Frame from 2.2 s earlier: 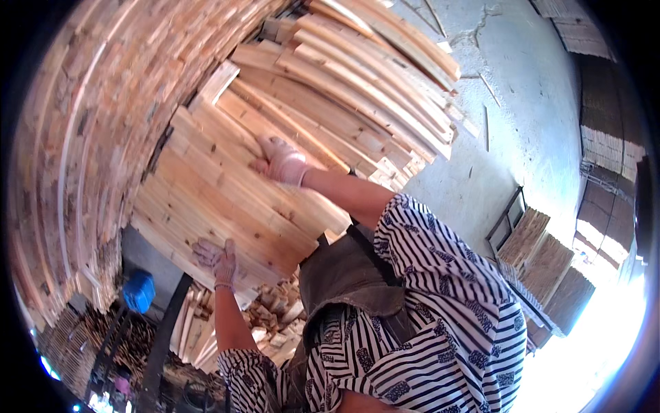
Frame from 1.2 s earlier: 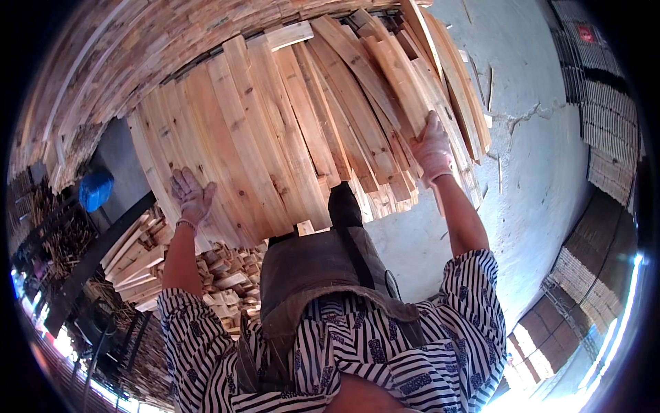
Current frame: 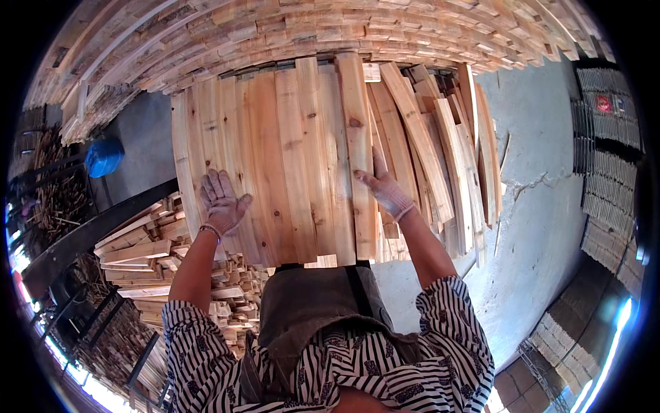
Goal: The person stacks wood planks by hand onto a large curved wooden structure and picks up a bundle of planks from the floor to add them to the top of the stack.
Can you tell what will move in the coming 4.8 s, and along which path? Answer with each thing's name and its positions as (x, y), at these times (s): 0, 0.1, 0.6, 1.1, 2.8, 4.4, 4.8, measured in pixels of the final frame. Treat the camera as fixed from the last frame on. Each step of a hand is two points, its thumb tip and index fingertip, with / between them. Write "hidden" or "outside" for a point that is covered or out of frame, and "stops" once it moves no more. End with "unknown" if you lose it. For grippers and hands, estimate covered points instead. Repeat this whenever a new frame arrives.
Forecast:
knotty pine plank: (358, 153) (366, 153) (381, 152) (381, 149) (385, 171) (366, 158) (366, 158)
reddish wooden plank: hidden hidden hidden hidden hidden (295, 250) (304, 287)
left hand: (247, 197)/(219, 172) (250, 197)/(223, 172) (199, 203)/(188, 192) (182, 217)/(209, 213) (206, 227)/(201, 211) (265, 237)/(273, 225) (266, 259)/(284, 251)
right hand: (359, 173)/(373, 149) (364, 175)/(366, 155) (377, 172)/(372, 168) (376, 173)/(376, 163) (372, 182)/(403, 152) (466, 240)/(482, 229) (470, 246)/(482, 234)

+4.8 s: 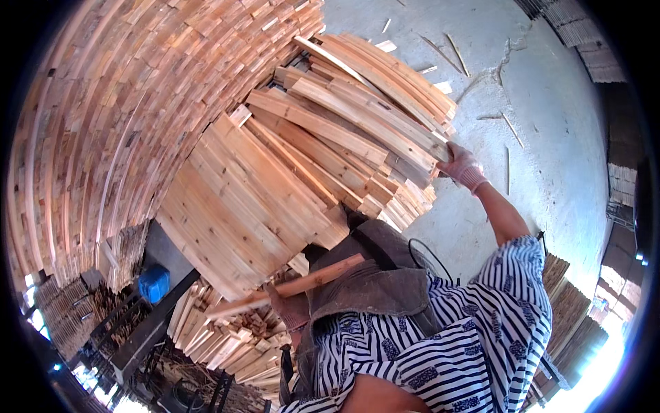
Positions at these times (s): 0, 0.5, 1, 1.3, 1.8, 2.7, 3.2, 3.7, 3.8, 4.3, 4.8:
reddish wooden plank: (287, 288) (148, 241) (182, 227) (186, 173) (212, 190) (199, 167) (202, 160) (200, 165) (200, 165) hidden hidden
pale wooden plank: (379, 117) (171, 203) (199, 192) (214, 158) (223, 179) (206, 158) (201, 157) (188, 171) stops
pair of pine planks: hidden hidden hidden hidden (321, 115) (321, 115) (321, 115) (327, 127) (340, 127) (369, 115) (283, 201)
left hand: (265, 283)/(279, 270) (231, 237)/(211, 212) (224, 218)/(211, 202) (205, 217)/(188, 199) (223, 185)/(214, 171) (199, 176)/(189, 160) (194, 181)/(181, 160) (317, 237)/(308, 217) (326, 242)/(318, 223) (343, 224)/(332, 205) (274, 189)/(278, 175)
right hand: (439, 166)/(447, 146) (274, 249)/(261, 210) (242, 240)/(225, 205) (327, 240)/(335, 211) (368, 257)/(380, 235) (361, 264)/(374, 244) (356, 217)/(366, 193) (342, 142)/(344, 126) (357, 144)/(358, 130) (399, 152)/(402, 127) (327, 244)/(323, 199)

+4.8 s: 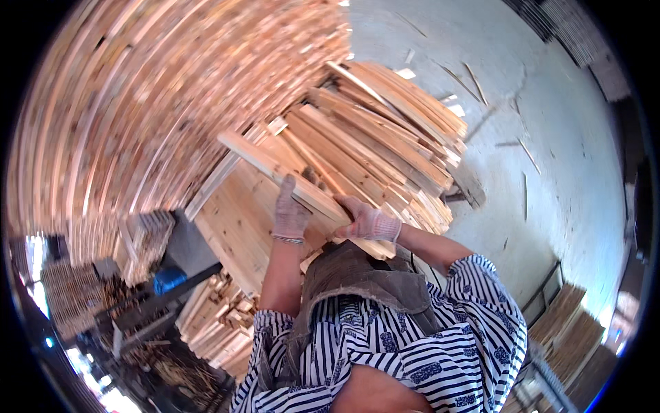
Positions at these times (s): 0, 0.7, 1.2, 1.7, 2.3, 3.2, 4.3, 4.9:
pair of pine planks: (304, 192) (251, 201) (275, 252) (295, 246) (303, 238) (297, 262) stops
left hand: (298, 177)/(302, 170) (282, 225)/(267, 210) (273, 249)/(268, 241) (299, 238)/(299, 235) (322, 223)/(309, 219) (276, 294)/(271, 291) (284, 277)/(282, 265) (282, 276)/(280, 268)
right hand: (337, 230)/(338, 194) (285, 248)/(270, 228) (382, 228)/(383, 203) (391, 215)/(396, 197) (372, 220)/(376, 203) (355, 166)/(361, 173) unknown

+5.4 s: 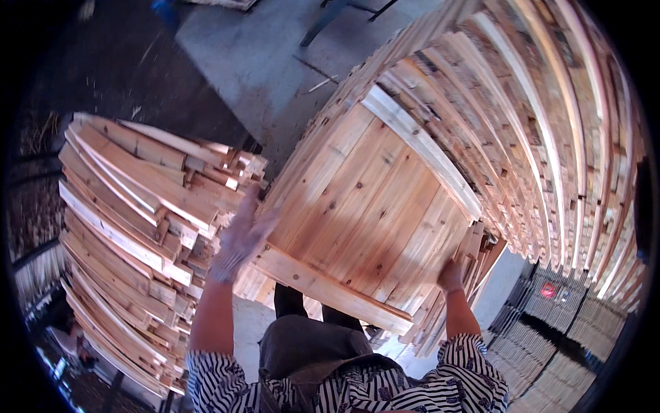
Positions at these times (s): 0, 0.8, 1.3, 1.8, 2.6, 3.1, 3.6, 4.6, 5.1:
bundle of orange wooden planks: hidden hidden (477, 293) (477, 293) (464, 296) (467, 303) (470, 305) (456, 300) (460, 298)
bundle of pale wooden planks: hidden hidden (491, 310) (470, 286) (470, 305) (470, 316) (466, 326) (457, 307) (458, 306)
left hand: (269, 219)/(256, 195) (279, 194)/(262, 171) (418, 278)/(421, 239) (391, 279)/(400, 232) (398, 283)/(408, 236) (427, 279)/(434, 252) (466, 314)/(457, 292) (457, 309)/(448, 296) (461, 313)/(447, 297)
right hand: (461, 252)/(442, 250) (449, 241)/(440, 242) (479, 303)/(474, 298) (471, 286)/(462, 283) (469, 297)/(457, 289) (472, 304)/(458, 297) (473, 311)/(460, 302) (457, 298)/(451, 289) (459, 299)/(449, 290)

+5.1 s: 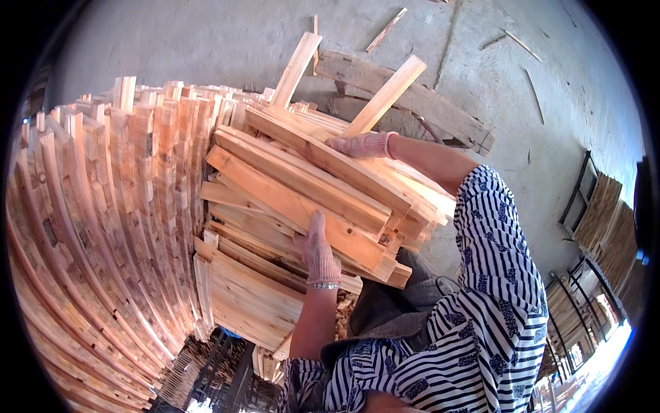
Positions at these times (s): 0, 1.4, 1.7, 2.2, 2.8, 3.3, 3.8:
bundle of orange wooden planks: (299, 209) (284, 222) (284, 221) (285, 257) (292, 264) (287, 280) (239, 336)
bundle of pale wooden planks: (335, 163) (340, 178) (328, 188) (308, 239) (297, 250) (298, 284) (249, 333)
left hand: (318, 213)/(306, 220) (295, 241)/(290, 237) (296, 242)/(294, 237) (285, 258)/(289, 246) (297, 285)/(296, 268) (306, 298)/(305, 284) (282, 345)/(267, 320)
right hand: (331, 142)/(331, 141) (318, 169)/(326, 149) (313, 195)/(324, 150) (295, 242)/(297, 193) (295, 259)/(297, 210) (297, 278)/(299, 256) (278, 345)/(265, 307)

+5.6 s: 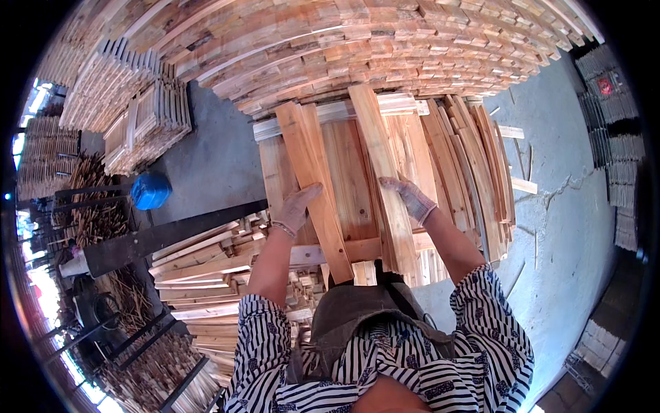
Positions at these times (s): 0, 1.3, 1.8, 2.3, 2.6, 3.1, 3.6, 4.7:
bundle of orange wooden planks: (315, 189) (276, 192) (279, 190) (275, 193) (271, 193) (272, 186) (281, 190) (281, 190)
bundle of pale wooden planks: (387, 184) (390, 165) (389, 177) (321, 191) (299, 193) (328, 187) (334, 194) (418, 183)
small bunch of tan planks: hidden hidden hidden hidden hidden hidden (498, 173) (521, 178)
left hand: (317, 186)/(318, 185) (274, 191)/(272, 186) (274, 211)/(274, 201) (273, 206)/(275, 199) (275, 204)/(272, 195) (308, 197)/(263, 179) (300, 198)/(253, 179) (495, 189)/(484, 187)
right hand: (383, 184)/(381, 177) (286, 203)/(302, 183) (388, 159)/(421, 139) (321, 195)/(319, 189) (283, 204)/(312, 167) (324, 194)/(341, 167) (319, 194)/(345, 174) (495, 176)/(496, 177)

